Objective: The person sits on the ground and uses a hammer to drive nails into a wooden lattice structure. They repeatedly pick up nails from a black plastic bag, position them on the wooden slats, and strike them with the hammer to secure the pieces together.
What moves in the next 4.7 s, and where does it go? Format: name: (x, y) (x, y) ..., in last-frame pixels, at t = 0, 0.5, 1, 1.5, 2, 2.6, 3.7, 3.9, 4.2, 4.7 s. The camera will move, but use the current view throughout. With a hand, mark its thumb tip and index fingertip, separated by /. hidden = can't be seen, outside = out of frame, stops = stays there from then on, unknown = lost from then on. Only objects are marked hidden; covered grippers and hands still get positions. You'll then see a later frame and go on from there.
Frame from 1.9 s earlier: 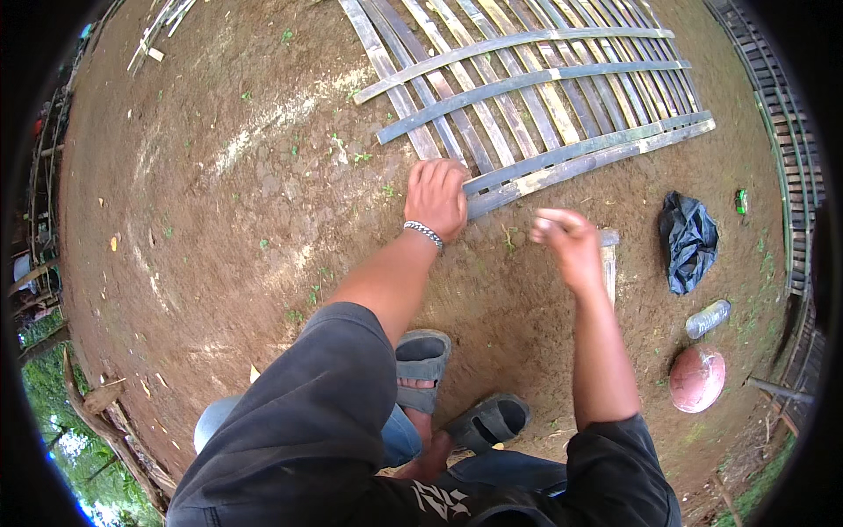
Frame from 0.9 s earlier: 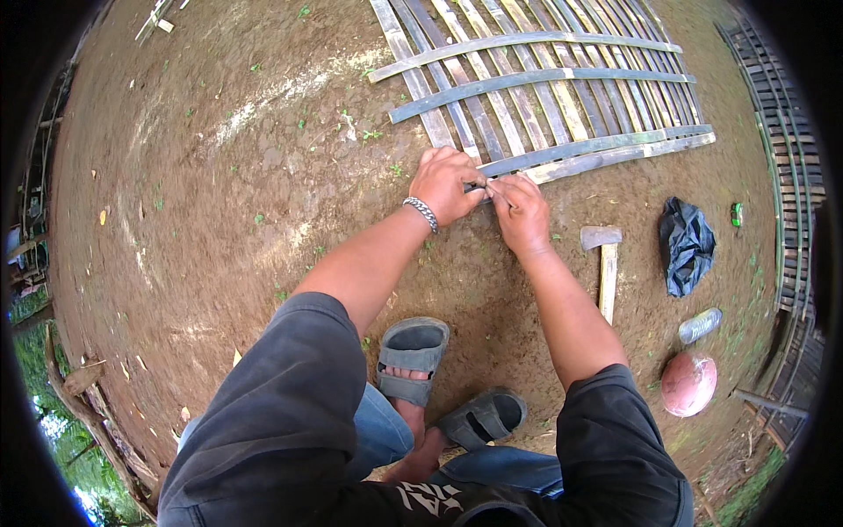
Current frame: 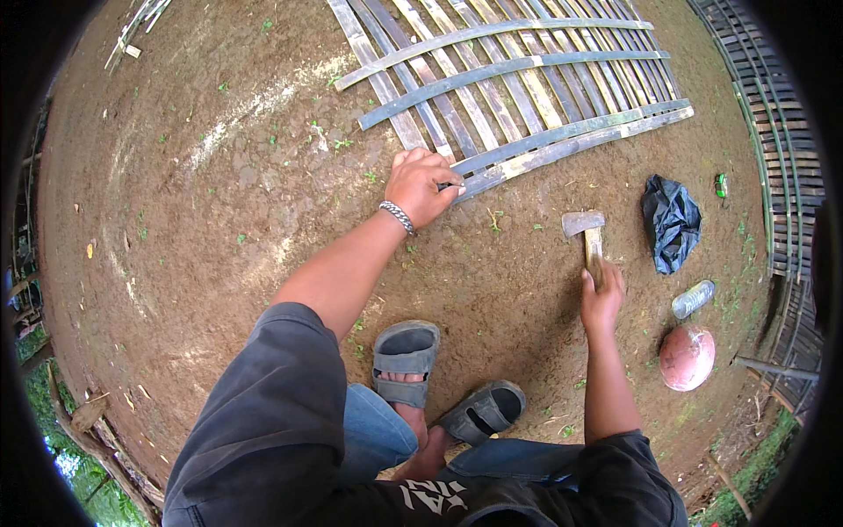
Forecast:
wooden-handled hatchet: (593, 250) (594, 254) (501, 223) (516, 215) (502, 224) (503, 227) (503, 217) (540, 198) (542, 201) (502, 224)
left hand: (459, 190)/(455, 183) (457, 190)/(453, 185) (457, 191)/(452, 188) (455, 190)/(451, 188) (453, 192)/(451, 188) (453, 192)/(452, 188) (442, 174)/(444, 147) stops
right hand: (587, 275)/(600, 258) (590, 311)/(605, 291) (517, 293)/(526, 265) (525, 288)/(533, 256) (522, 293)/(529, 263) (522, 293)/(529, 265) (532, 283)/(538, 253) (538, 277)/(546, 243) (535, 280)/(545, 246) (528, 286)/(534, 253)

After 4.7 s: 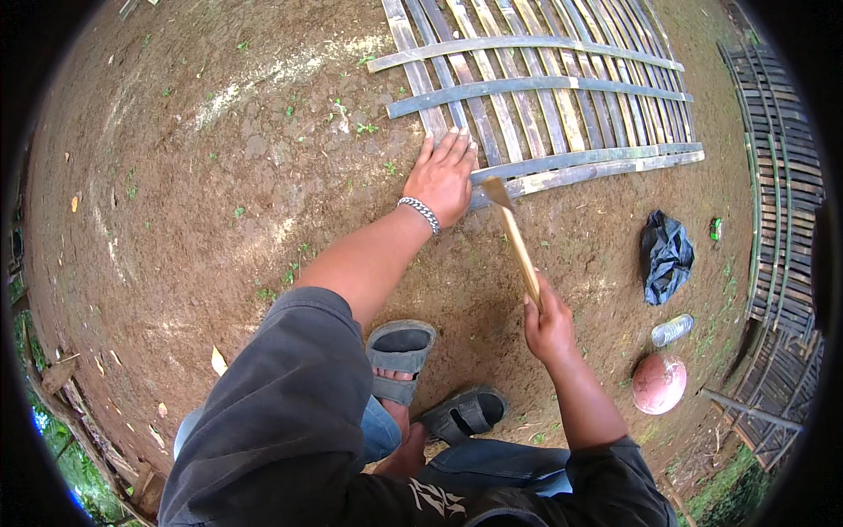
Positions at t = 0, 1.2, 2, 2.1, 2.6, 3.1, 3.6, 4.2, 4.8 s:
wooden-handled hatchet: (514, 237) (547, 249) outside outside (653, 499) (662, 479) (667, 437) (737, 471) hidden
left hand: (463, 179)/(470, 150) (457, 174)/(464, 145) outside/(206, 514) (213, 507)/(195, 478) unknown
right hand: (529, 301)/(540, 270) (547, 309)/(560, 282) outside outside outside (643, 519)/(640, 522) (652, 482)/(649, 481) (711, 513)/(711, 497) unknown

